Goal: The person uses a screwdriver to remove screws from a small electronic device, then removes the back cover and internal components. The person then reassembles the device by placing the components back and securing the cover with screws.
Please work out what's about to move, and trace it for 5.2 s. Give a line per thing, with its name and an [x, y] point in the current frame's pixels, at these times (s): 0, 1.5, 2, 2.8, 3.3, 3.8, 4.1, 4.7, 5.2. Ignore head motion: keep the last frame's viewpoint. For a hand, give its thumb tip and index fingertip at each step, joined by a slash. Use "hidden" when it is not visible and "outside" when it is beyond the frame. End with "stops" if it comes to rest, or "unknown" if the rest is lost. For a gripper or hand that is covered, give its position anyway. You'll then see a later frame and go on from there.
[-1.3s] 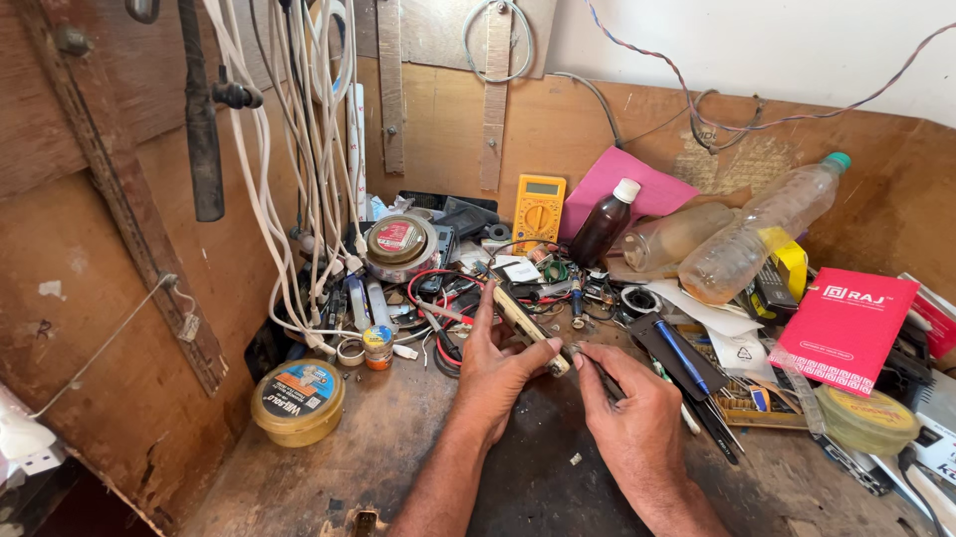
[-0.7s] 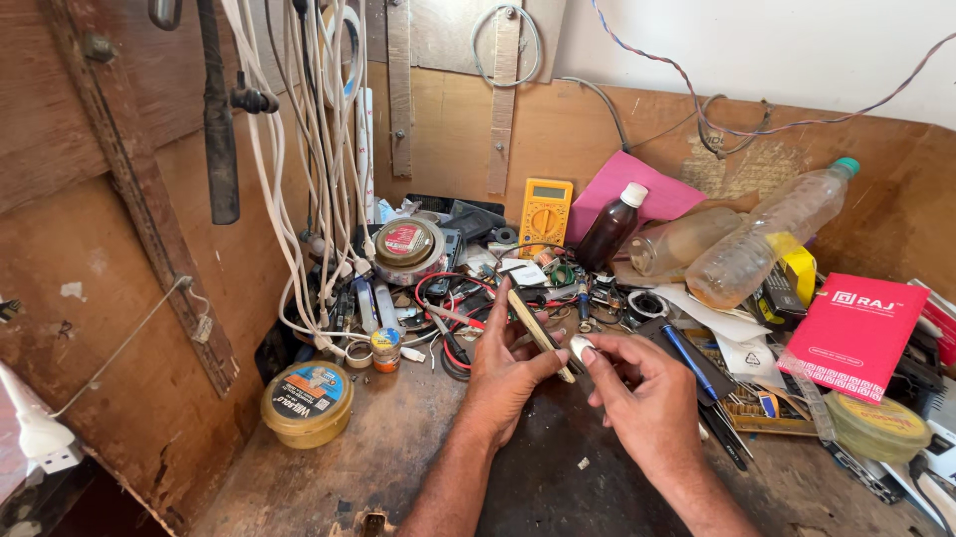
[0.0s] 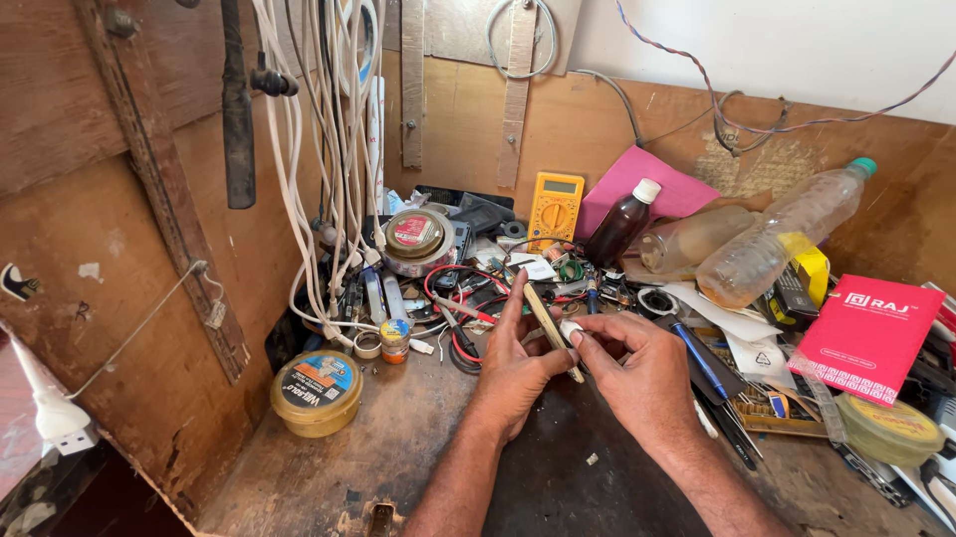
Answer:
black phone front cover with keypad: hidden hidden hidden [558, 322] [562, 317] [578, 323] [616, 320] [635, 348] [639, 333]
small silvery pry pick: [569, 331] [564, 312] [555, 304] [604, 326] hidden hidden hidden hidden hidden
left hand: [575, 360]/[522, 274] [580, 355]/[527, 270] [580, 359]/[532, 274] [575, 351]/[521, 276] [566, 351]/[519, 284] [568, 350]/[533, 286] [549, 343]/[534, 290] [550, 333]/[536, 290] [572, 359]/[556, 291]
right hand: [577, 338]/[573, 322] [572, 321]/[573, 305] [562, 311]/[563, 296] [606, 322]/[610, 315] [568, 353]/[565, 333] [590, 352]/[582, 325] [611, 352]/[623, 330] [621, 371]/[645, 347] [593, 335]/[600, 292]

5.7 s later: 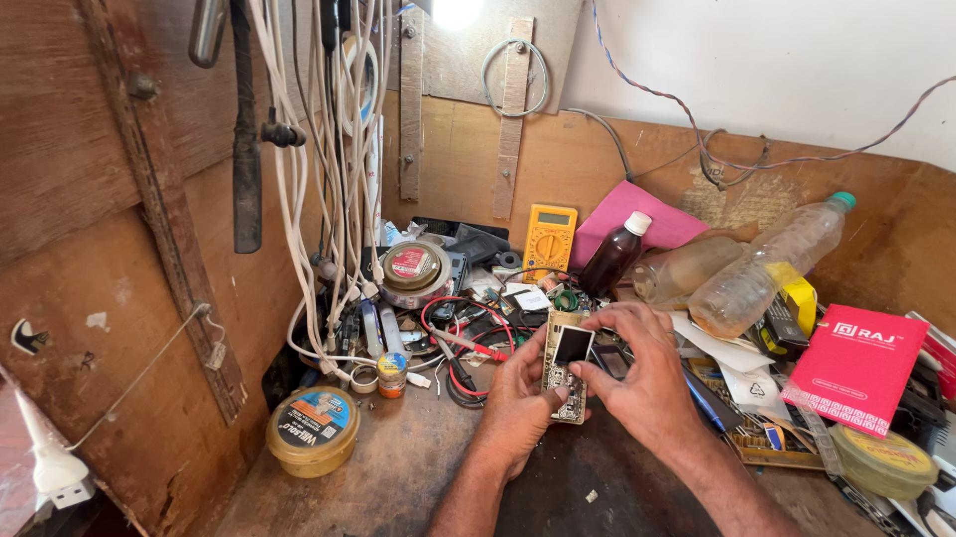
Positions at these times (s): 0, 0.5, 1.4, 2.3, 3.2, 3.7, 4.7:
left hand: [568, 391]/[557, 323] [574, 387]/[561, 325] [572, 383]/[567, 332] [571, 389]/[575, 342] [565, 378]/[557, 346] [567, 378]/[561, 350] [549, 377]/[544, 330]
right hand: [577, 373]/[591, 328] [586, 397]/[589, 379] [581, 407]/[584, 389] [594, 359]/[602, 344] [612, 361]/[613, 353] [597, 370]/[599, 367] [600, 373]/[605, 376]

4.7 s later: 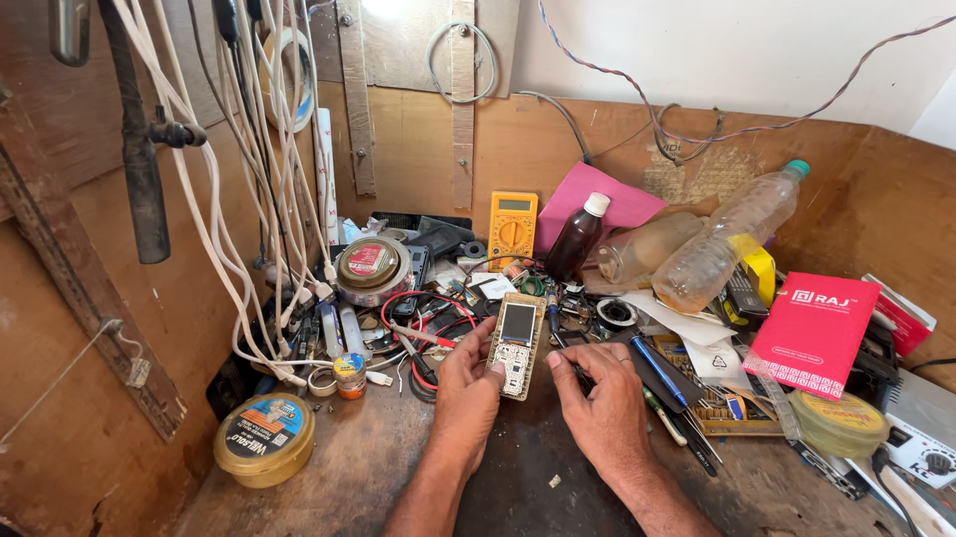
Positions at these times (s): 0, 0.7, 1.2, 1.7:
right hand: [554, 360]/[560, 362] [564, 351]/[573, 357] [635, 335]/[631, 325] [662, 340]/[662, 331]

